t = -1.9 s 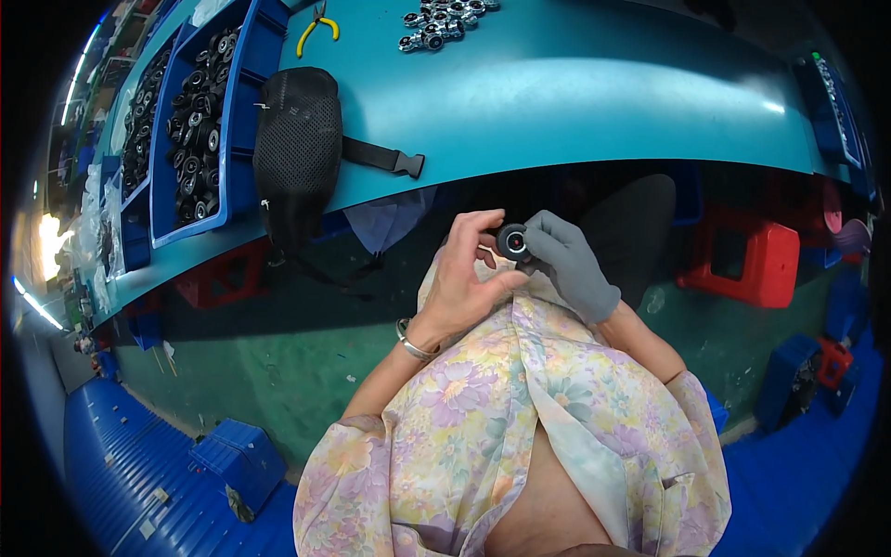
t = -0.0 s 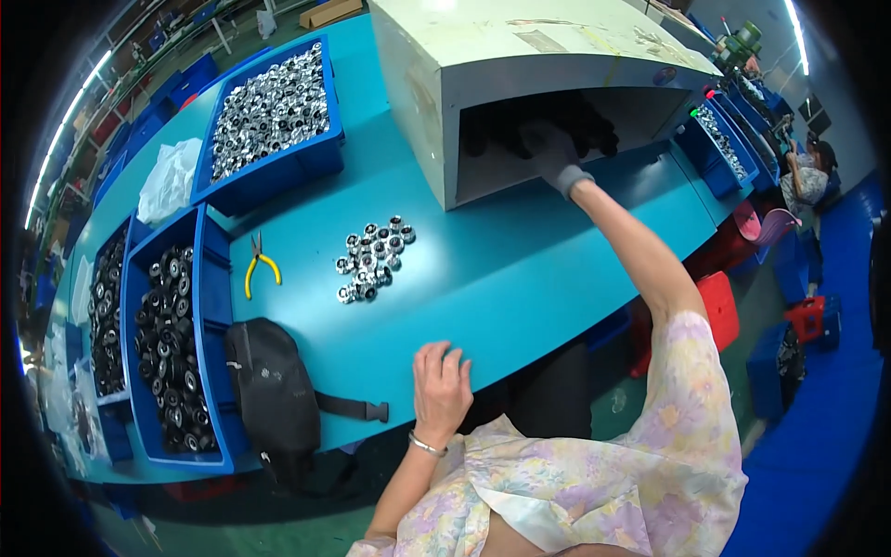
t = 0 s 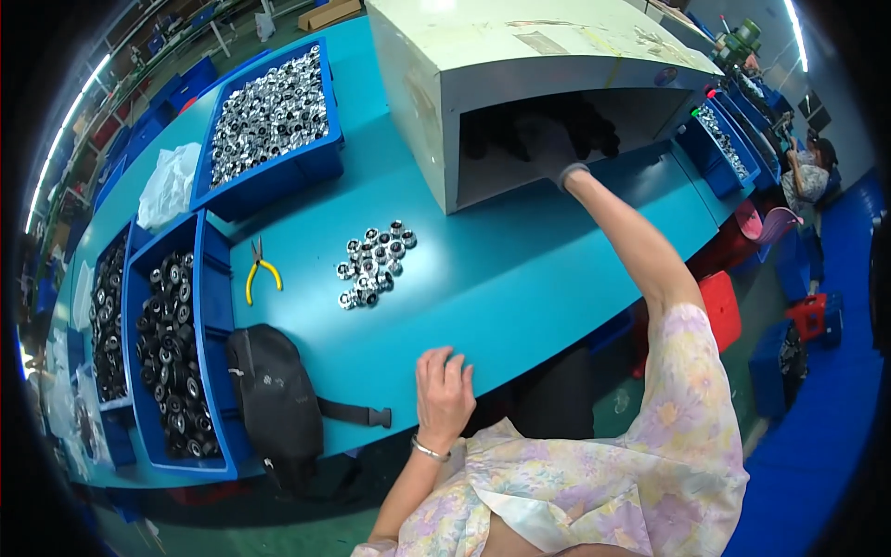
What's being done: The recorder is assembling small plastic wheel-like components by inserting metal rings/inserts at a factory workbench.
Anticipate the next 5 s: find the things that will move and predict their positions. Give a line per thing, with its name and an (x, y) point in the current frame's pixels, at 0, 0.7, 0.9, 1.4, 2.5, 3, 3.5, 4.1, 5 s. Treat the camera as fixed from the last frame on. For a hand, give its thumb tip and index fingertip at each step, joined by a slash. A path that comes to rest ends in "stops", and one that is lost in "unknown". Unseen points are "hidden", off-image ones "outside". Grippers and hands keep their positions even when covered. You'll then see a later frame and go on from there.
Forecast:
black rubber tire: hidden hidden hidden (542, 192) (600, 363) (597, 373) (596, 380) (591, 380) (592, 387)
left hand: (464, 373)/(458, 362) (465, 380)/(460, 369) (466, 379)/(461, 368) outside unknown

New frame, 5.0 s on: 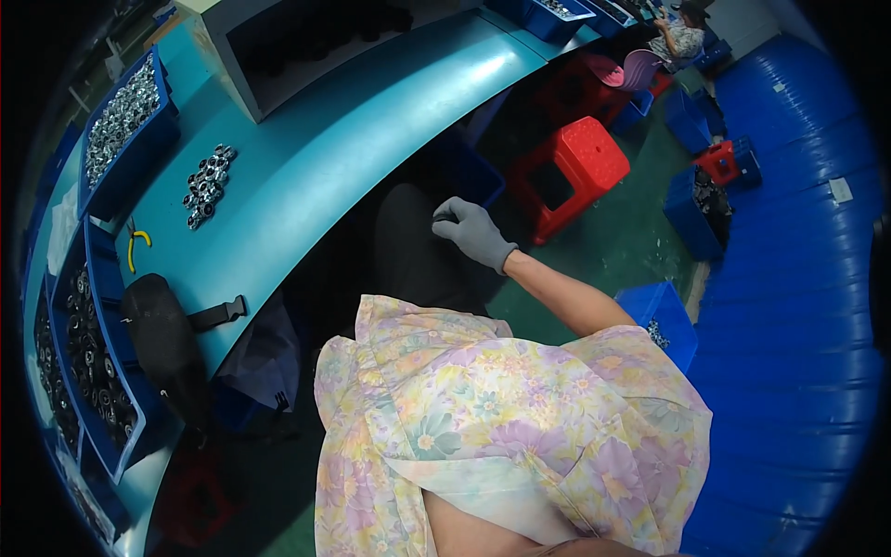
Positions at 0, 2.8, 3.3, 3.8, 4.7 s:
black rubber tire: (444, 219) (322, 195) (295, 237) (299, 255) (288, 266)
right hand: (437, 227)/(440, 220) (332, 190)/(318, 187) (304, 222)/(292, 227) (297, 271)/(288, 248) (298, 247)/(284, 270)

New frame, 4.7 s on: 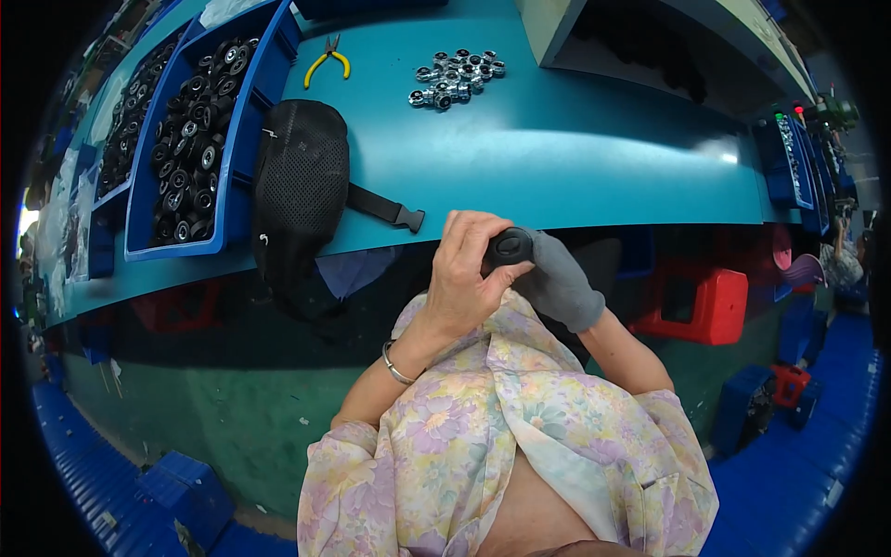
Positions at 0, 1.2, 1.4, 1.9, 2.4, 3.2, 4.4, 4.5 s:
black rubber tire: (510, 246) (437, 218) (429, 216) (436, 210) (461, 216) (504, 253) (521, 257) (519, 258)
chrome wheel hub: (461, 93) (461, 93) (459, 92) (482, 115) (499, 188) (519, 262) stops
left hand: (526, 266)/(510, 227) (457, 234)/(437, 195) (450, 233)/(426, 193) (451, 225)/(430, 186) (481, 242)/(456, 194) (510, 279)/(507, 227) stops
right hand: (534, 241)/(498, 242) (487, 119)/(487, 96) (471, 110)/(468, 83) (486, 129)/(487, 110) (508, 207)/(503, 174) (515, 277)/(525, 250) (518, 267)/(530, 244) (517, 267)/(529, 245)

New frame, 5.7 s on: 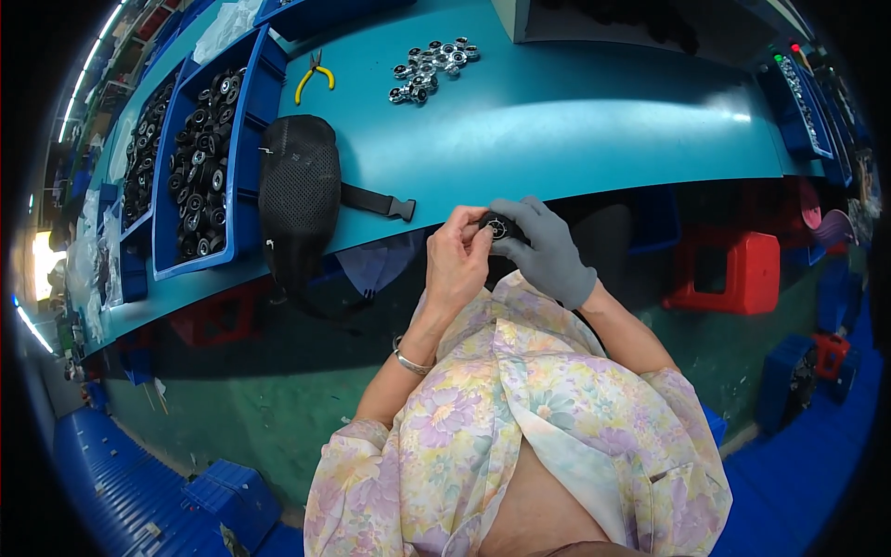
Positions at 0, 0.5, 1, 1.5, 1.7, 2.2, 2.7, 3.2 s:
black rubber tire: (497, 227) (504, 231) (501, 238) (502, 239) (504, 245) (505, 249) (505, 235) (500, 239)
chrome wheel hub: (496, 228) (501, 235) (498, 241) (501, 241) (502, 245) (504, 250) (507, 235) (501, 239)
left hand: (488, 229)/(489, 213) (497, 231)/(498, 221) (493, 241)/(497, 224) (491, 238)/(494, 220) (491, 239)/(495, 219) (490, 235)/(496, 220) (511, 273)/(498, 210) (519, 260)/(497, 219)
right hand: (495, 245)/(496, 205) (508, 239)/(504, 219) (506, 245)/(504, 226) (507, 256)/(505, 221) (505, 269)/(497, 225) (491, 282)/(496, 233) (528, 233)/(498, 230) (529, 217)/(485, 234)

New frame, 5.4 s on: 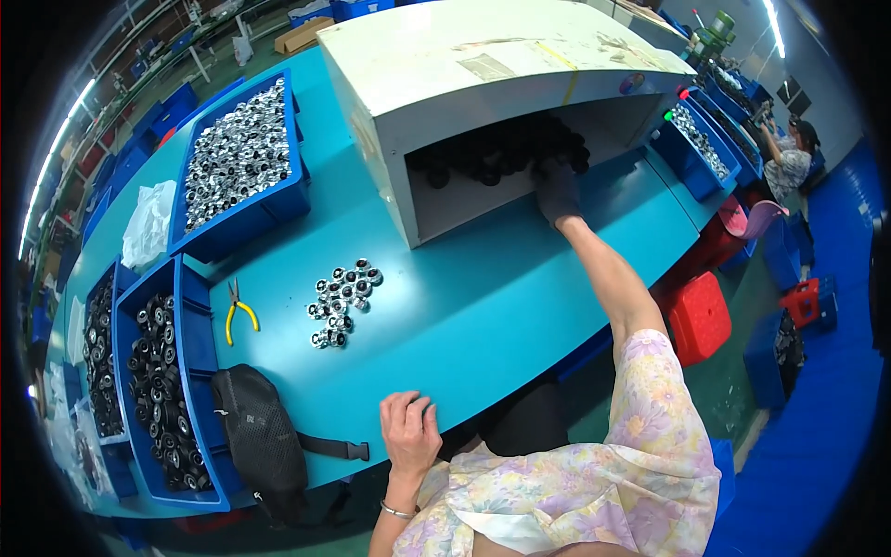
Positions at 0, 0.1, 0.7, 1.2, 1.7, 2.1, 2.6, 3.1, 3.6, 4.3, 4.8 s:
black rubber tire: hidden (547, 177) (479, 382) (464, 453) (466, 452) (463, 456) (453, 453) (442, 449) (409, 435) (378, 429) (400, 438)
chrome wheel hub: (362, 305) (362, 305) (362, 305) (362, 305) (362, 305) (362, 305) (362, 305) (362, 305) (362, 305) (388, 333) (413, 420)
left hand: (431, 410)/(425, 403) (433, 412)/(428, 406) (470, 418)/(439, 390) (485, 461)/(463, 442) (482, 465)/(453, 444) (476, 464)/(460, 445) (472, 466)/(445, 445) (456, 460)/(433, 439) (425, 447)/(398, 426) (398, 438)/(372, 413) (423, 453)/(393, 425)
right hand: (540, 169)/(542, 163) (543, 177)/(543, 170) (496, 371)/(477, 384) (491, 440)/(469, 447) (477, 446)/(470, 436) (471, 453)/(458, 440) (472, 443)/(452, 443) (450, 445)/(441, 435) (412, 434)/(409, 422) (399, 341)/(390, 326) (427, 422)/(408, 401)

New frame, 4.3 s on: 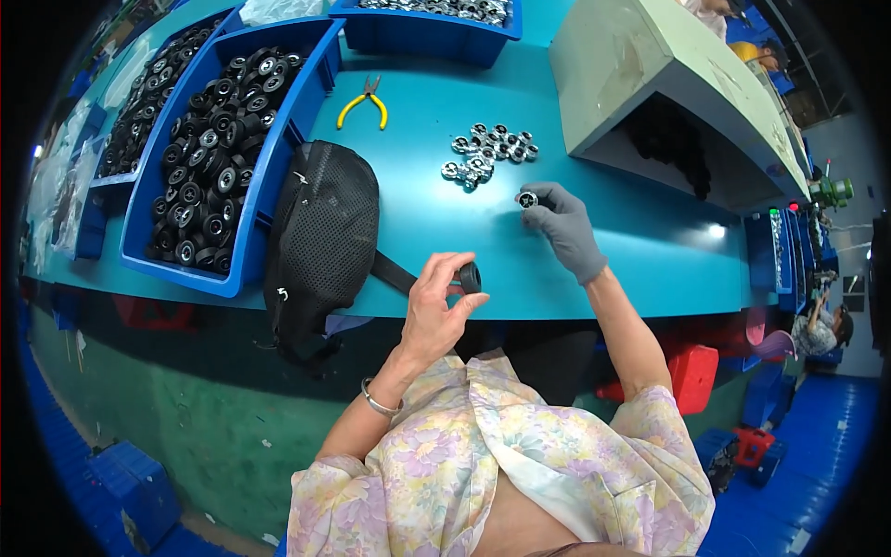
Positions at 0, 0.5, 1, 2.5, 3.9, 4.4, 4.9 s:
black rubber tire: (469, 278) (501, 296) (519, 315) (526, 348) (491, 368) (490, 354) (495, 363)
chrome wheel hub: (526, 199) (539, 281) (544, 329) (531, 355) (491, 374) (491, 358) (495, 367)
left hand: (483, 297)/(474, 259) (515, 321)/(500, 279) (523, 338)/(523, 292) (519, 360)/(521, 322) (481, 376)/(486, 357) (479, 355)/(479, 344) (487, 367)/(486, 356)
right hand: (528, 212)/(524, 196) (543, 291)/(533, 262) (550, 331)/(546, 304) (528, 358)/(528, 334) (490, 374)/(493, 363) (492, 359)/(496, 350) (495, 367)/(500, 355)

